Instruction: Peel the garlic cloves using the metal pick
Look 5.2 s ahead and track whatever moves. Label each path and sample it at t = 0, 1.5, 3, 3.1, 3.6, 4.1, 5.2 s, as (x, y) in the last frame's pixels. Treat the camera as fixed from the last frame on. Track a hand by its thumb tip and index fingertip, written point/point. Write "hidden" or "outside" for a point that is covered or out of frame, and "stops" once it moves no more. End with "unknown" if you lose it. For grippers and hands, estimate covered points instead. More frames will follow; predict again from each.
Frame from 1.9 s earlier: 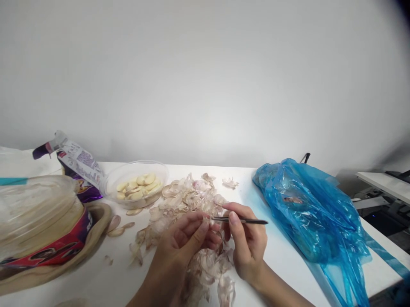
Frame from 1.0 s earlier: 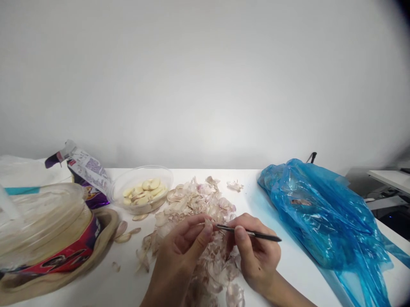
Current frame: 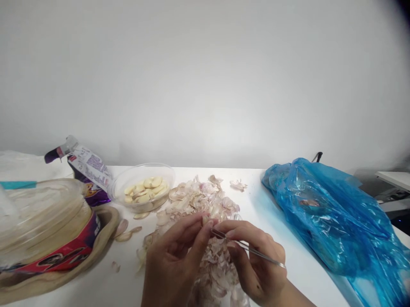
metal pick (tweezers): (247, 247) (256, 244) (265, 265) (264, 269) (264, 262) (263, 250) (261, 247)
small garlic clove: (208, 222) (212, 228) (216, 228) (215, 230) (218, 234) (219, 238) (218, 234)
left hand: (218, 226)/(208, 217) (221, 231)/(210, 227) (213, 234)/(216, 225) (215, 234)/(217, 228) (218, 238)/(219, 230) (227, 242)/(227, 238) (227, 239)/(225, 237)
right hand: (229, 250)/(227, 240) (239, 245)/(238, 236) (240, 261)/(246, 254) (240, 263)/(243, 257) (239, 255)/(241, 248) (246, 245)/(241, 245) (244, 244)/(237, 247)

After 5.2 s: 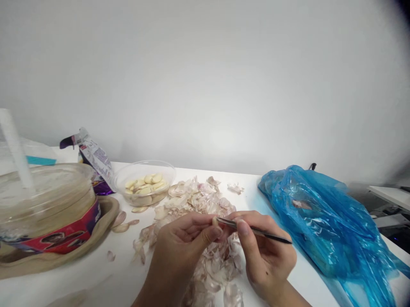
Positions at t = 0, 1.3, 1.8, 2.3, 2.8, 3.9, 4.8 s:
right hand: (240, 229)/(233, 228) (235, 231)/(230, 226) (234, 232)/(229, 228) (234, 234)/(227, 232) (237, 231)/(229, 230) (233, 230)/(224, 229) (236, 234)/(229, 230)

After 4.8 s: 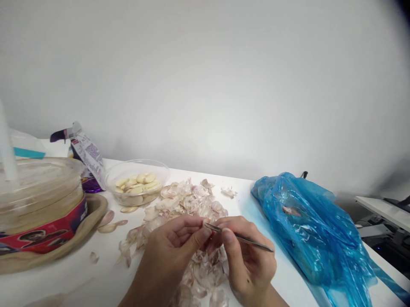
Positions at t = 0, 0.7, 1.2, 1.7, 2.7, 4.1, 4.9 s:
metal pick (tweezers): (239, 238) (237, 237) (236, 237) (235, 236) (229, 234) (235, 237) (251, 240)
right hand: (226, 238)/(220, 233) (222, 238)/(215, 234) (221, 239)/(214, 234) (221, 237)/(213, 231) (218, 234)/(211, 236) (220, 237)/(215, 228) (237, 239)/(236, 227)

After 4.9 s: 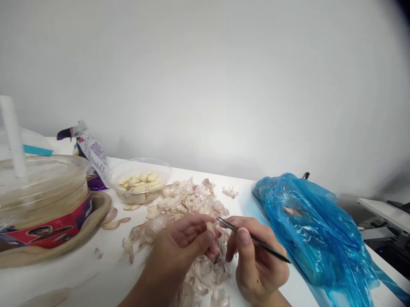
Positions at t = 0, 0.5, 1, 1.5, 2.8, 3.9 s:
metal pick (tweezers): (253, 239) (252, 242) (252, 243) (259, 245) (255, 240) (248, 228)
small garlic clove: (210, 227) (208, 225) (209, 226) (214, 240) (212, 232) (214, 233)
left hand: (217, 231)/(214, 224) (217, 232)/(214, 222) (215, 228)/(217, 227) (224, 248)/(219, 239) (219, 231)/(217, 232) (217, 239)/(215, 239)
right hand: (239, 237)/(238, 226) (240, 241)/(236, 231) (240, 243)/(236, 229) (250, 246)/(240, 235) (250, 244)/(238, 235) (240, 231)/(231, 232)

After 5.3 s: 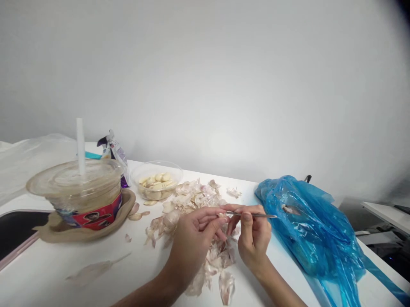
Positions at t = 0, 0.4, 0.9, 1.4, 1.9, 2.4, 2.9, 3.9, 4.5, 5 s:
metal pick (tweezers): (251, 214) (258, 212) (257, 211) (258, 218) (252, 227) (254, 235) (251, 234) (245, 221) (244, 223) (243, 216)
left hand: (226, 218)/(229, 215) (233, 212)/(236, 213) (228, 216)/(229, 213) (229, 217)/(225, 214) (228, 219)/(226, 219) (226, 219)/(222, 218) (225, 219)/(222, 215) (225, 221)/(221, 222) stops
right hand: (247, 214)/(240, 218) (254, 209)/(247, 214) (254, 210)/(246, 215) (255, 218)/(246, 218) (240, 229)/(234, 222) (243, 237)/(238, 225) (240, 235)/(235, 224) (237, 220)/(229, 224) (235, 222)/(228, 221) (237, 215)/(230, 223)

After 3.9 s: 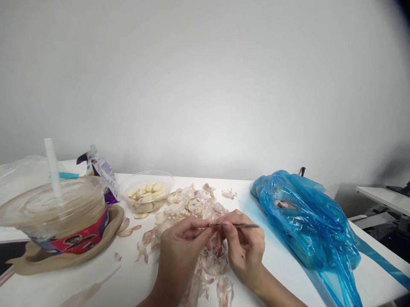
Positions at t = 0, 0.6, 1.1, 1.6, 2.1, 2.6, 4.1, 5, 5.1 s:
metal pick (tweezers): (234, 225) (233, 227) (232, 220) (230, 224) (235, 225) (246, 223) (236, 228) (245, 227) (245, 227)
small garlic clove: (213, 227) (211, 226) (211, 223) (208, 223) (210, 222) (211, 218) (212, 219) stops
left hand: (216, 227)/(212, 228) (213, 223)/(210, 224) (215, 224)/(210, 226) (212, 221)/(207, 223) (213, 223)/(207, 220) (214, 222)/(206, 218) (217, 220)/(216, 212) stops
right hand: (227, 225)/(218, 230) (224, 227)/(217, 228) (226, 220)/(219, 229) (222, 225)/(213, 225) (227, 227)/(221, 223) (239, 220)/(231, 222) (227, 226)/(216, 222) (236, 224)/(227, 228) (235, 225)/(226, 226)

